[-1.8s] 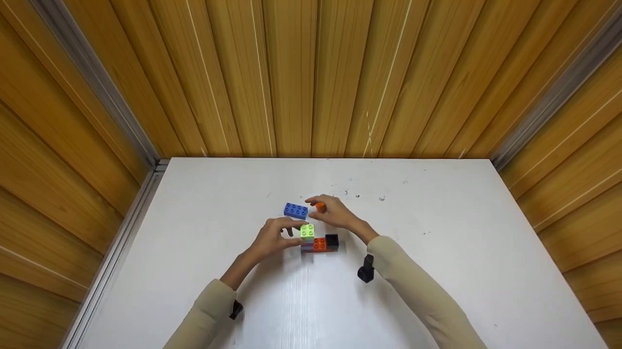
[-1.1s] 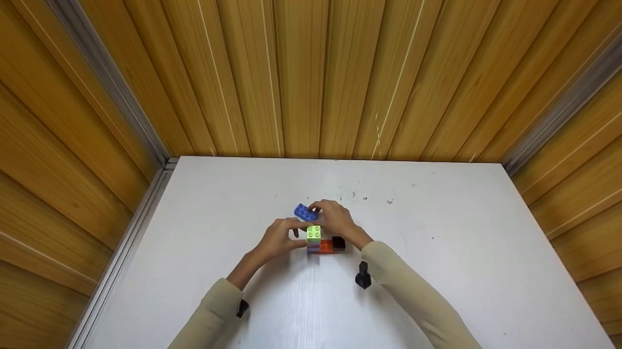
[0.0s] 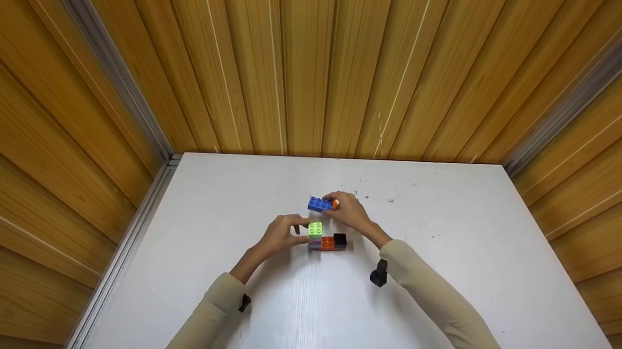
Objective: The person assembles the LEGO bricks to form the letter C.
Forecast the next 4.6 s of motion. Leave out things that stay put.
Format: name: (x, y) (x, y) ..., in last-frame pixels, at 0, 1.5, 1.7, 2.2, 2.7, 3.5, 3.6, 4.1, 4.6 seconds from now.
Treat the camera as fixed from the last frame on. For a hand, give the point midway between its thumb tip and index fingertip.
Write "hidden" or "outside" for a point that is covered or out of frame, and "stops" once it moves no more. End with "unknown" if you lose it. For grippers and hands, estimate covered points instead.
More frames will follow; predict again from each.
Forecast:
long blue LEGO brick: (320, 205) (327, 224) (327, 225) (326, 225) (327, 224) (315, 223) (312, 224) stops
multicolored LEGO assembly: (322, 240) (319, 239) (319, 239) (319, 239) (320, 238) (310, 239) (307, 240) stops
left hand: (318, 233) (317, 232) (316, 231) (316, 232) (317, 231) (306, 231) (303, 232) stops
right hand: (328, 209) (335, 228) (334, 229) (332, 229) (332, 227) (353, 219) (356, 220) (356, 209) (336, 209)

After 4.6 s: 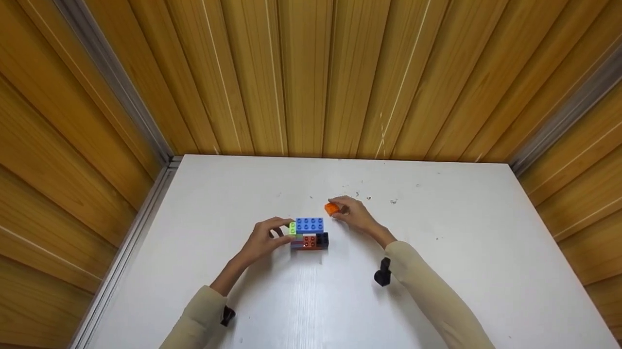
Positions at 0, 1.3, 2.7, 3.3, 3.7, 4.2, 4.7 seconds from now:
long blue LEGO brick: (309, 225) (321, 225) stops
small orange LEGO brick: (331, 208) (355, 222) (339, 235) stops
multicolored LEGO assembly: (304, 240) (315, 240) stops
left hand: (300, 233) (311, 233) (327, 228) stops
right hand: (337, 211) (362, 225) (343, 239) (343, 234) stops

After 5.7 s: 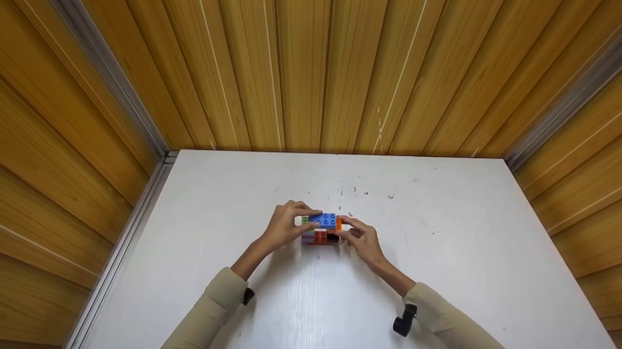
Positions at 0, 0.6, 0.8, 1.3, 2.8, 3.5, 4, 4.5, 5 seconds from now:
left hand: (325, 222) (325, 222) (325, 222) (326, 223) (312, 224) (310, 227) stops
right hand: (342, 228) (342, 228) (342, 227) (342, 228) (350, 238) (345, 237) (346, 240) (345, 235) (343, 237)

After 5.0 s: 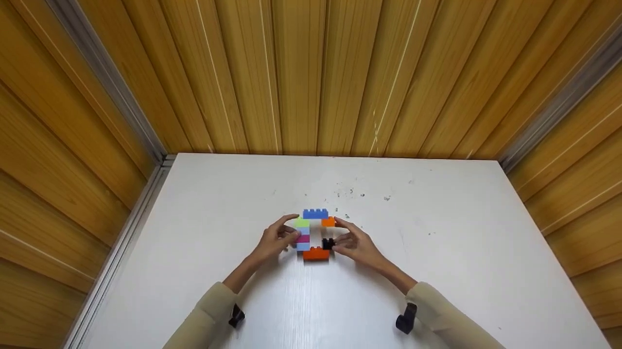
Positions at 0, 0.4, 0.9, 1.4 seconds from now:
left hand: (304, 227) (307, 235) (306, 240) (306, 232)

